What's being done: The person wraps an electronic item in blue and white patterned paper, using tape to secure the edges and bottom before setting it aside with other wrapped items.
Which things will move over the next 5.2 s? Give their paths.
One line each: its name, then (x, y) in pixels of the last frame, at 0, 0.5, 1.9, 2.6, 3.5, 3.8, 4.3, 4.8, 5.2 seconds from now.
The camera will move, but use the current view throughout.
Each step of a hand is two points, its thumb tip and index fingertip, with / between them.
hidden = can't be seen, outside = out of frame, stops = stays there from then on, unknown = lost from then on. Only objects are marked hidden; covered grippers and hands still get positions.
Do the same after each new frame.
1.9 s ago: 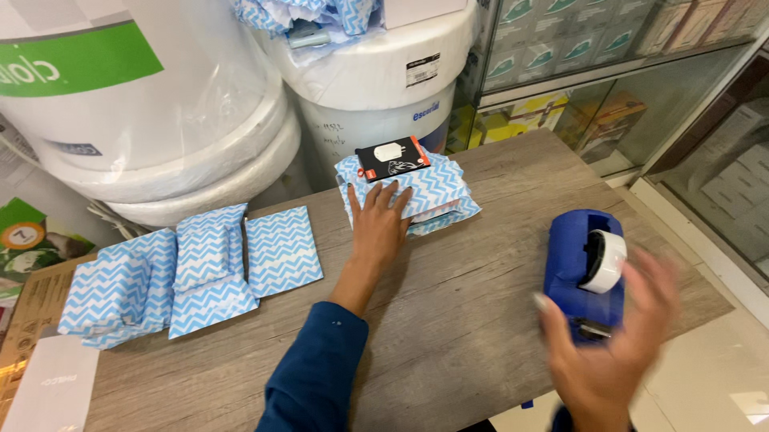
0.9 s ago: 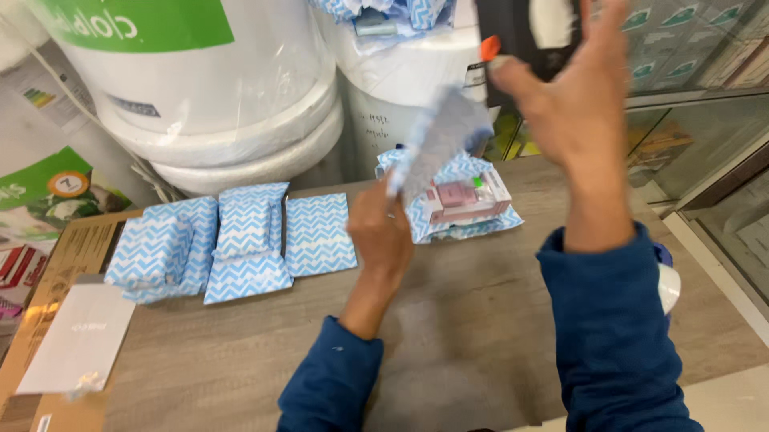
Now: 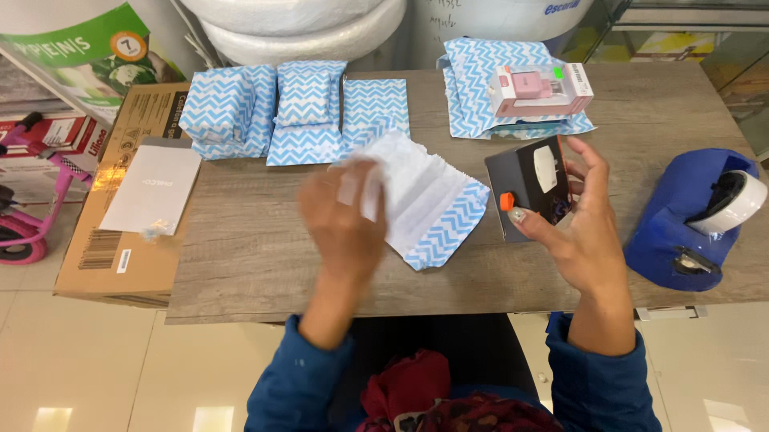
black charger box: (529, 186) (448, 213) (446, 236) (448, 248) (441, 237) (439, 236) (440, 229) (439, 226) (442, 223)
blue and white chevron wrapping paper: (423, 200) (419, 187) (434, 186) (434, 194) (423, 181) stops
left hand: (365, 173)/(359, 162) (431, 272)/(402, 196) (424, 273)/(441, 237) (419, 282)/(438, 229) (423, 275)/(428, 222) (421, 278)/(428, 218) (425, 275)/(431, 214) (429, 274)/(429, 209) (431, 269)/(430, 207)
right hand: (516, 219)/(565, 143) (425, 251)/(470, 177) (464, 271)/(459, 243) (439, 216)/(440, 193) (468, 302)/(458, 198) (463, 279)/(456, 202) (470, 280)/(468, 202) (481, 257)/(482, 233) (478, 246)/(488, 248)

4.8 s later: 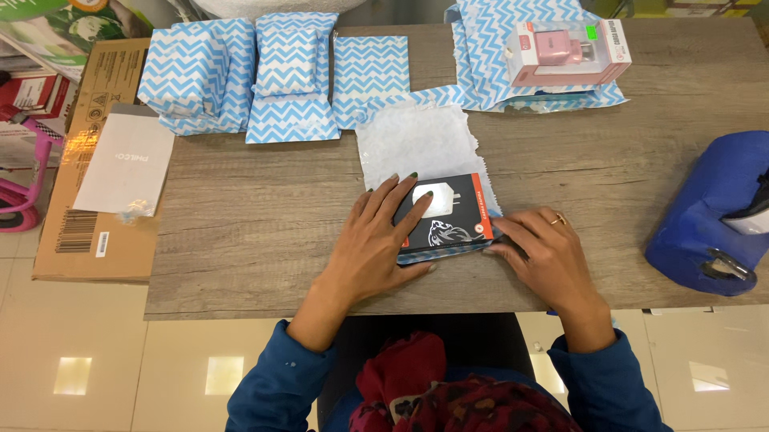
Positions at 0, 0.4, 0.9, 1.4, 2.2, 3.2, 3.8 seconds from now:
blue and white chevron wrapping paper: (423, 162) (426, 158) (427, 160) (427, 161) (427, 165) (436, 216) (433, 216)
left hand: (430, 268)/(431, 197) (432, 263)/(433, 195) (424, 262)/(434, 201) (418, 259)/(428, 207) (416, 262)/(428, 212) (410, 238)/(408, 244) (412, 246)/(410, 253)
right hand: (488, 249)/(490, 223) (485, 239)/(497, 241) (490, 244)/(499, 251) (491, 243)/(496, 250) (454, 119)/(460, 123) (456, 246)/(448, 253) (457, 243)/(468, 252)

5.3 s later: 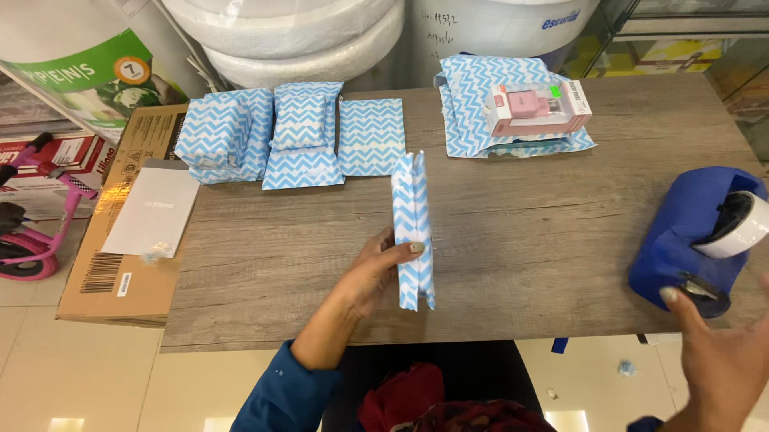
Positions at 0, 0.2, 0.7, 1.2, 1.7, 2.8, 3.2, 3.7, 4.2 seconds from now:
blue tape dispenser: (700, 240) (702, 238) (527, 226) (430, 155) (421, 147) stops
blue and white chevron wrapping paper: (413, 230) (408, 229) (384, 233) (383, 212) (394, 202) (402, 209) (403, 208) (390, 240) (395, 257)
left hand: (420, 248)/(422, 233) (412, 244)/(421, 233) (383, 248)/(410, 226) (383, 219)/(404, 207) (402, 217)/(412, 193) (417, 228)/(416, 199) (417, 227)/(416, 198) (375, 279)/(411, 223) (374, 288)/(407, 242)

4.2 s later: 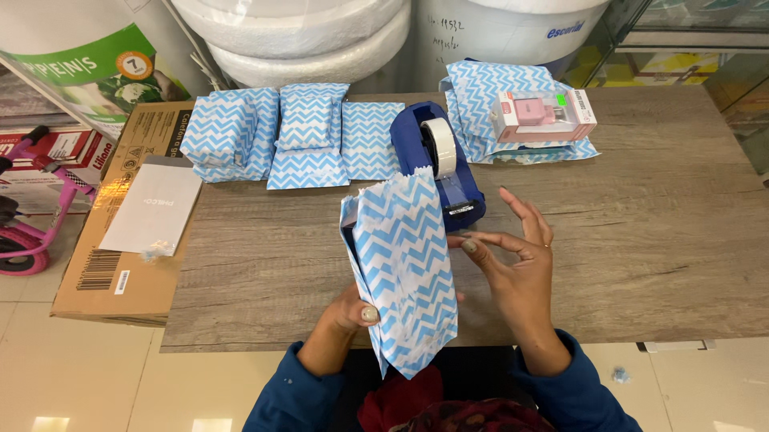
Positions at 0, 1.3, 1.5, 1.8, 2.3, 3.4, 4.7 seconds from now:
black charger box: hidden (370, 240) (414, 238) hidden hidden hidden hidden
blue and white chevron wrapping paper: (402, 271) (409, 289) (416, 298) (371, 269) (415, 271) (434, 272) (439, 272)
left hand: (381, 303)/(414, 256) (372, 343)/(444, 257) (383, 363)/(446, 271) (395, 337)/(399, 252) (421, 302)/(397, 233) (442, 306)/(414, 238) (452, 330)/(427, 236)
right hand: (462, 240)/(466, 238) (472, 264)/(484, 274) (472, 271)/(484, 285) (520, 262)/(517, 281) (522, 290)/(522, 293) (432, 266)/(473, 194) (441, 259)/(437, 207)

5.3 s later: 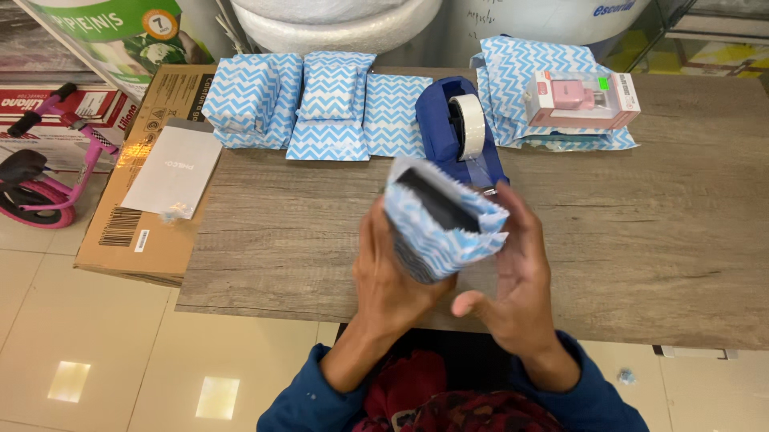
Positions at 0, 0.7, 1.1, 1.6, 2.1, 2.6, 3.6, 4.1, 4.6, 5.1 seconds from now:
black charger box: (437, 204) (447, 268) (446, 266) (449, 268) (452, 276) (454, 280) (440, 288) (441, 275) stops
blue and white chevron wrapping paper: (442, 230) (453, 268) (448, 266) (456, 266) (456, 272) (458, 268) (446, 275) stops
left hand: (465, 277)/(396, 201) (418, 277)/(391, 264) (418, 278)/(392, 265) (425, 290)/(390, 266) (433, 293)/(411, 261) (422, 286)/(414, 260) (454, 291)/(454, 258) (455, 293)/(439, 247) (445, 288)/(401, 277) (438, 291)/(420, 271)
right hand: (465, 303)/(500, 190) (503, 276)/(493, 248) (507, 262)/(495, 244) (488, 290)/(511, 243) (508, 271)/(524, 232) (524, 256)/(516, 247) (479, 286)/(480, 251) (481, 288)/(493, 252) (481, 284)/(488, 251) (476, 293)/(478, 262)

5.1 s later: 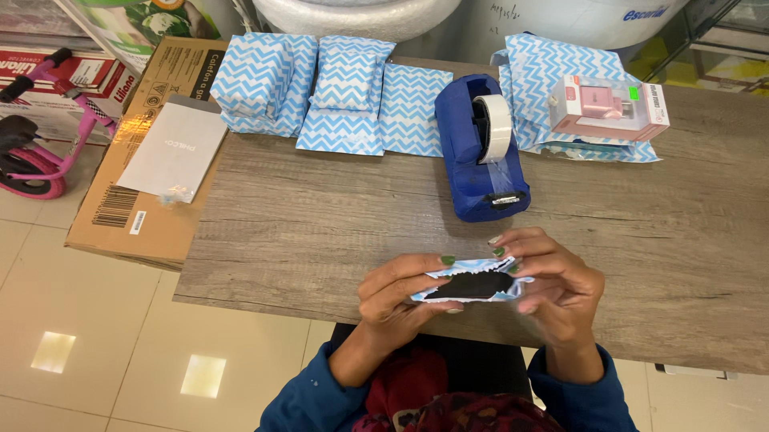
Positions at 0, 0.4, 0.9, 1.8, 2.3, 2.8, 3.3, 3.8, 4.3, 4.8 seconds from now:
black charger box: (472, 286) (474, 287) (473, 293) (492, 299) (501, 310) (486, 312) (482, 316) (484, 315) (498, 299) (492, 310)
blue and white chevron wrapping paper: (471, 280) (475, 277) (473, 282) (485, 294) (487, 309) (482, 312) (479, 313) (481, 311) stops
left hand: (464, 300)/(447, 279) (462, 296)/(442, 281) (467, 311)/(440, 289) (494, 328)/(448, 316) (498, 329)/(472, 304) (482, 322)/(497, 278) (482, 321)/(505, 288) (481, 320)/(504, 294) (479, 320)/(488, 318) (479, 325)/(506, 298)
right hand: (505, 306)/(507, 273) (532, 284)/(532, 272) (511, 270)/(506, 263) (521, 283)/(538, 283) (543, 281)/(558, 270) (505, 342)/(539, 275) (519, 314)/(513, 289) (512, 313)/(515, 278) (515, 312)/(516, 276) (513, 311)/(508, 279)

